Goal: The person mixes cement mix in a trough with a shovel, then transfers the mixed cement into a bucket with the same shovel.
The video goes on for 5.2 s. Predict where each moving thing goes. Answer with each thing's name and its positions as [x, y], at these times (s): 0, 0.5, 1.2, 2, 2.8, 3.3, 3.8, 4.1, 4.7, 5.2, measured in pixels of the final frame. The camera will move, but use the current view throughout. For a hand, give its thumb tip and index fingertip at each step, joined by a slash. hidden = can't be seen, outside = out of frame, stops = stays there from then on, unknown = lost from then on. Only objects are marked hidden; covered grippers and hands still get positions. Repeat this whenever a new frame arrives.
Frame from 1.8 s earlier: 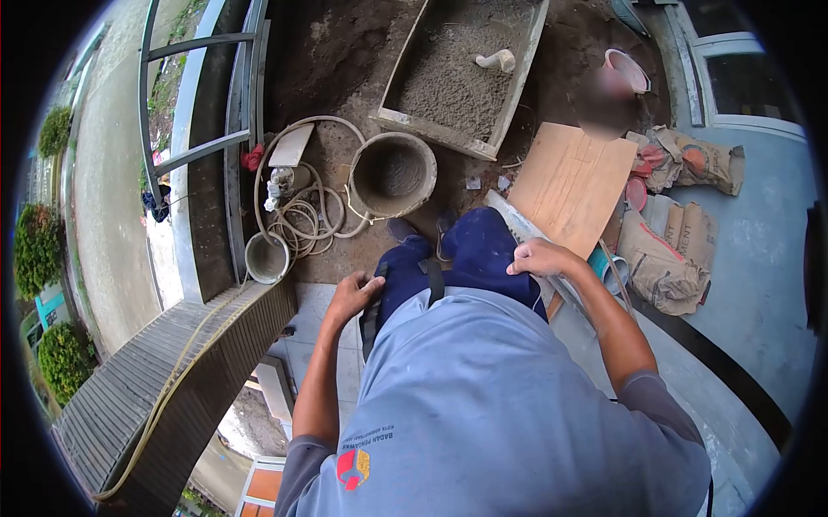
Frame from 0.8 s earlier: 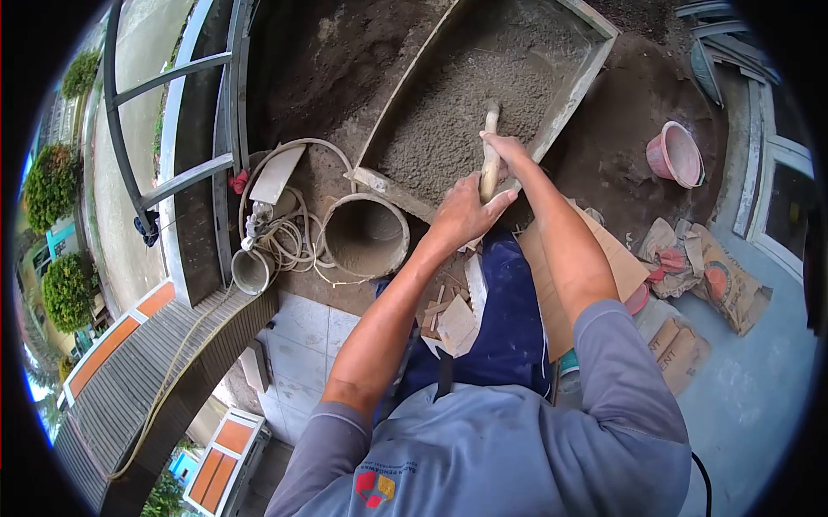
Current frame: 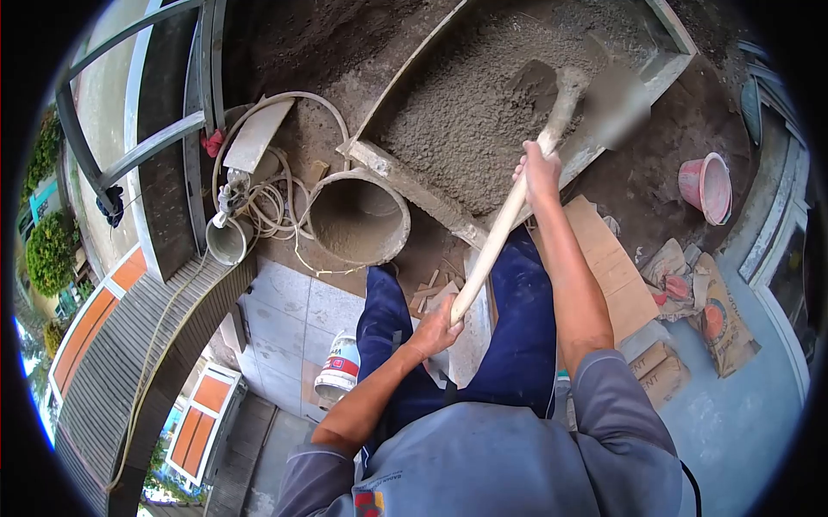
wooden-handled hoe-style shovel: [528, 174] [492, 189] [479, 275] [296, 342] [533, 247] [495, 225] [526, 256] [398, 363] [285, 350] [521, 168]
left hand: [463, 321]/[457, 303] [491, 312]/[471, 298] [471, 435]/[454, 406] [301, 394]/[295, 384] [479, 375]/[474, 351] [496, 326]/[476, 311] [529, 393]/[508, 367] [380, 487]/[371, 459] [298, 391]/[291, 385] [464, 327]/[454, 296]
right hand: [527, 143]/[532, 147] [484, 144]/[486, 150] [510, 161]/[516, 169] [330, 280]/[333, 281] [576, 126]/[580, 136] [492, 167]/[493, 173] [527, 159]/[532, 166] [479, 200]/[483, 216] [322, 290]/[325, 291] [570, 44]/[578, 61]

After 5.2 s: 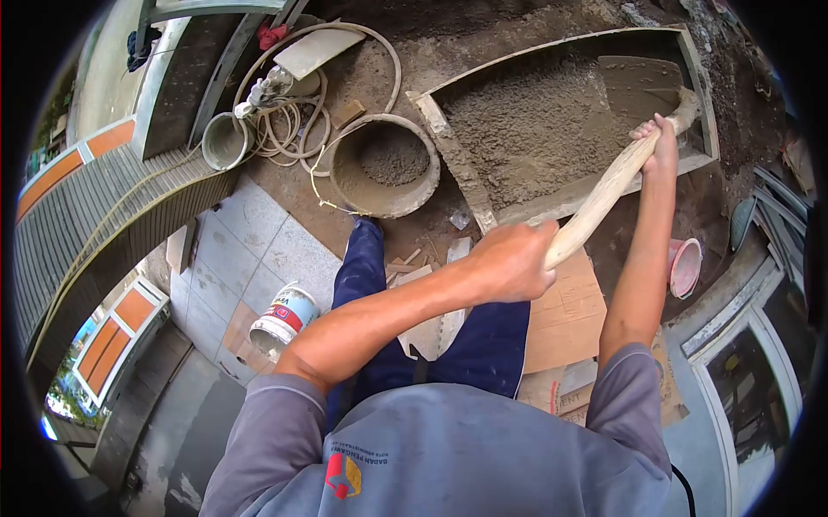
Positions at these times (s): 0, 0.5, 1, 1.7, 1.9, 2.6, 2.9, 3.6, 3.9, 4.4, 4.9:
wooden-handled hoe-style shovel: [625, 168] [511, 173] [561, 205] [395, 227] [506, 217] [524, 206] [549, 218] [394, 226] [496, 196] [544, 242] [567, 183]
left hand: [545, 268]/[541, 241] [518, 251]/[498, 234] [560, 327]/[538, 296] [263, 320]/[258, 313] [347, 324]/[342, 311] [515, 285]/[507, 271] [506, 324]/[500, 304] [283, 345]/[276, 332] [465, 391]/[454, 359] [596, 395]/[585, 360] [538, 304]/[528, 291]
right hand: [655, 113]/[656, 126] [515, 130]/[515, 136] [563, 156]/[566, 168] [394, 202]/[392, 205] [529, 174]/[527, 187] [527, 162]/[528, 169] [556, 171]/[555, 182] [388, 197]/[388, 202] [466, 149]/[469, 159] [525, 217]/[527, 224] [564, 146]/[564, 152]

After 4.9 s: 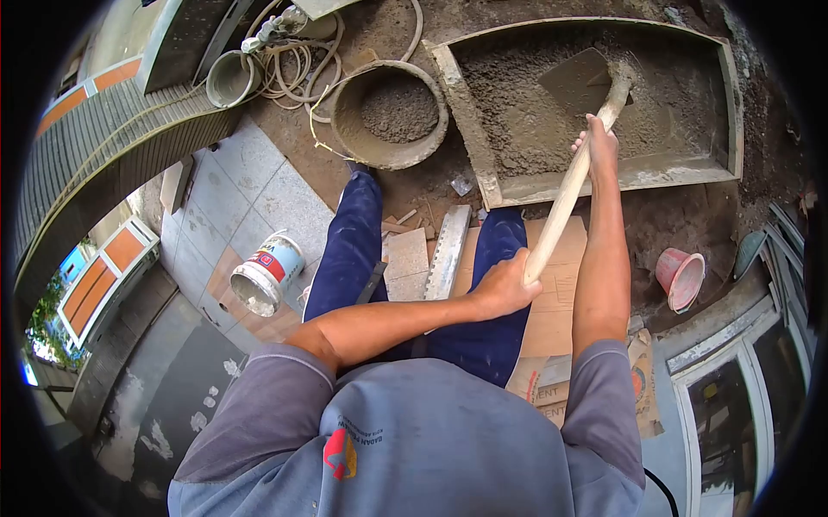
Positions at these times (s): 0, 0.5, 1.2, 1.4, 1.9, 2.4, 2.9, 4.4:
wooden-handled hoe-style shovel: [582, 162] [541, 157] [550, 141] [550, 143] [538, 149] [536, 153] [536, 153] hidden
cement-caked bucket with wire handle: [389, 115] [389, 115] [389, 115] [389, 115] [389, 115] [389, 115] [392, 114] [285, 136]
left hand: [534, 281]/[525, 264] [479, 247]/[471, 218] [209, 257]/[213, 258] [210, 261]/[217, 261] [216, 298]/[222, 297] [207, 315]/[215, 314] [250, 357]/[258, 356] [280, 394]/[292, 395]
right hand: [586, 117]/[585, 124] [507, 206]/[522, 192] [521, 208]/[537, 193] [522, 212]/[539, 197] [486, 221]/[510, 208] [282, 174]/[290, 180] [283, 135]/[294, 134] [185, 196]/[186, 208]

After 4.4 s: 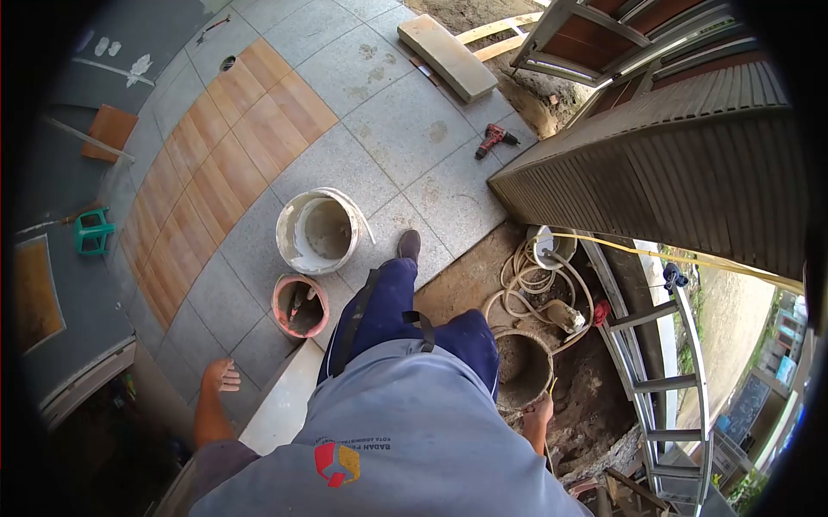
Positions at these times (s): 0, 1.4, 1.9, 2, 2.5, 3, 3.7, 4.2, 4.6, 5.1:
cement-caked bucket with wire handle: [520, 370] [493, 205] [462, 124] [453, 104] outside outside outside [449, 13] outside [438, 6]
left hand: [230, 362]/[231, 369] [176, 75]/[174, 86] [208, 2]/[204, 12] outside outside outside outside outside outside outside
right hand: [547, 389]/[542, 398] [502, 169]/[498, 174] [481, 71]/[478, 71] [476, 49]/[472, 49] outside unknown

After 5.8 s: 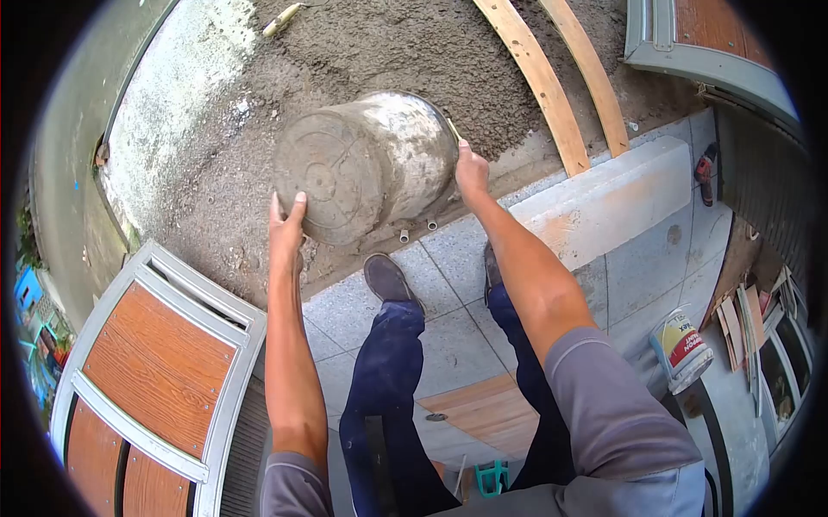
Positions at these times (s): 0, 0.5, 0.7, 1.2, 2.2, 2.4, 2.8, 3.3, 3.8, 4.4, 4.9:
cement-caked bucket with wire handle: [366, 168] [342, 246] [480, 343] [653, 461] [556, 469] [617, 451] [727, 427] [751, 391] [750, 389] [742, 387] [755, 351]
left hand: [294, 196]/[280, 194] [231, 331]/[257, 307] [337, 391]/[358, 370] [223, 487]/[226, 470] outside [623, 499]/[590, 485] unknown
right hand: [461, 133]/[454, 149] [590, 369]/[564, 417] unknown

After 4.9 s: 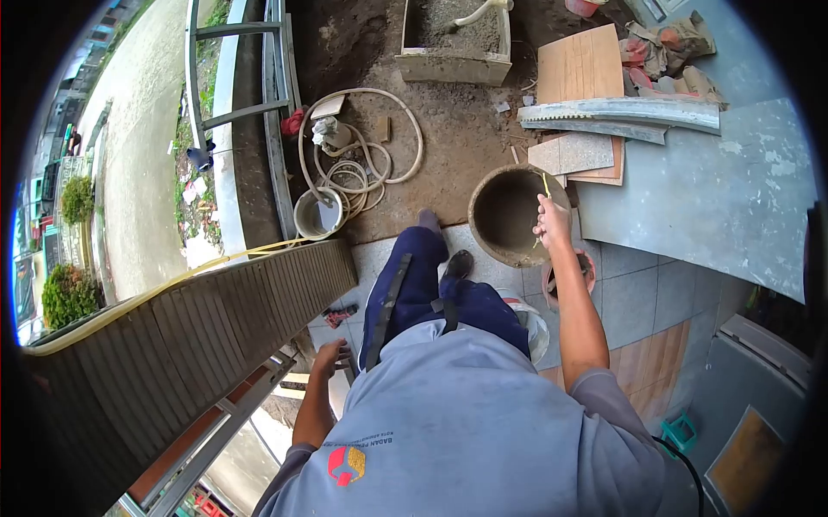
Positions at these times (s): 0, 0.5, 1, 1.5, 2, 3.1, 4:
wooden-handled hoe-style shovel: [474, 17] [474, 17] [474, 17] [474, 17] [477, 28] [453, 21] [477, 2]
cement-caked bucket with wire handle: [517, 216] [467, 141] [447, 114] [439, 92] stops
left hand: [342, 339]/[346, 343] [350, 261]/[357, 271] [344, 194]/[349, 210] [452, 14]/[456, 27] [510, 18]/[505, 29] outside/[463, 3] outside
right hand: [540, 195]/[543, 209] [461, 104]/[468, 114] [436, 83]/[443, 86] [438, 10]/[442, 14] [462, 24]/[469, 28] [436, 24]/[438, 24] [457, 4]/[463, 3]

